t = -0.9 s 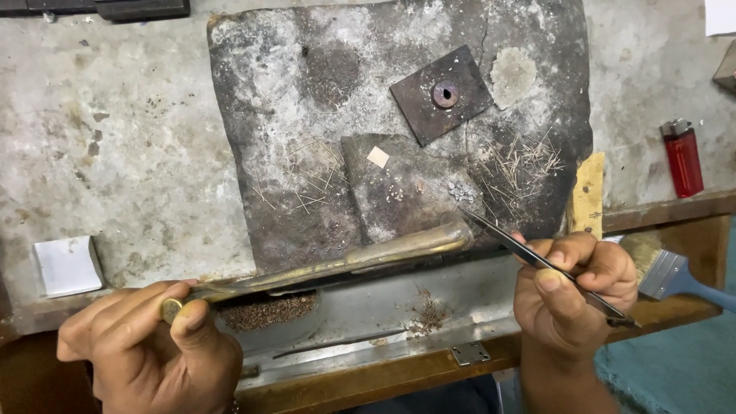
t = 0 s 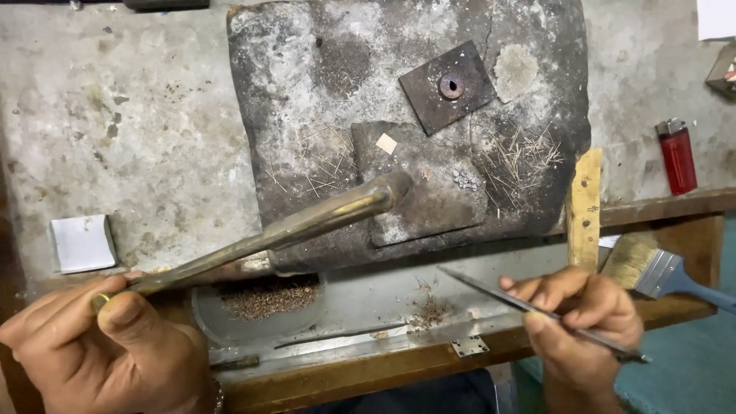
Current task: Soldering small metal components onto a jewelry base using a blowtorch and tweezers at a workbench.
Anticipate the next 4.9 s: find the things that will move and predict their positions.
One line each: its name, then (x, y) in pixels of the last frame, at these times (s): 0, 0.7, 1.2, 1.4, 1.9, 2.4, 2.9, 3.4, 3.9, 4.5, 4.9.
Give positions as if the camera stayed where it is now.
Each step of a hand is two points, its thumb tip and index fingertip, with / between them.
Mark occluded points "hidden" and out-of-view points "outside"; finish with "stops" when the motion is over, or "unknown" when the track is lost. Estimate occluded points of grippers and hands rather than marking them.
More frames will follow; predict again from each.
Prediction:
brass blowtorch: (253, 245) (240, 252) (244, 254) (245, 252) (245, 250) (248, 250) (255, 248) (262, 249) (266, 251) (285, 258) (291, 255)
steel tweezers: (541, 313) (579, 328) (531, 290) (525, 287) (498, 319) (522, 315) (503, 314) (518, 305) (516, 313) (514, 312) (515, 307)
left hand: (115, 303)/(109, 290) (88, 316)/(83, 302) (99, 309)/(97, 298) (98, 310)/(94, 299) (102, 306)/(98, 295) (105, 304)/(99, 297) (117, 293)/(109, 293) (127, 292)/(114, 294) (128, 293)/(112, 295) (149, 283)/(129, 284) (159, 282)/(136, 283)
right hand: (536, 325)/(569, 328) (558, 340)/(608, 344) (511, 298)/(537, 311) (508, 293)/(529, 312) (480, 331)/(509, 347) (504, 327)/(547, 335) (486, 327)/(527, 332) (496, 314)/(541, 323) (492, 324)/(541, 330) (493, 319)/(541, 328) (494, 317)/(542, 325)

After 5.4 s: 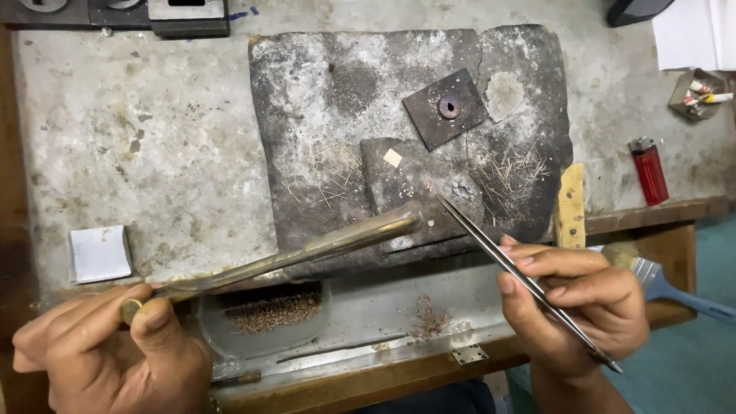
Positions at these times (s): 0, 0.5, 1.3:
steel tweezers: (529, 284) (518, 274) (514, 302)
left hand: (151, 297)/(132, 301) (145, 300)/(129, 303) (135, 299)/(119, 303)
right hand: (504, 286)/(557, 296) (496, 277)/(547, 286) (487, 307)/(538, 309)

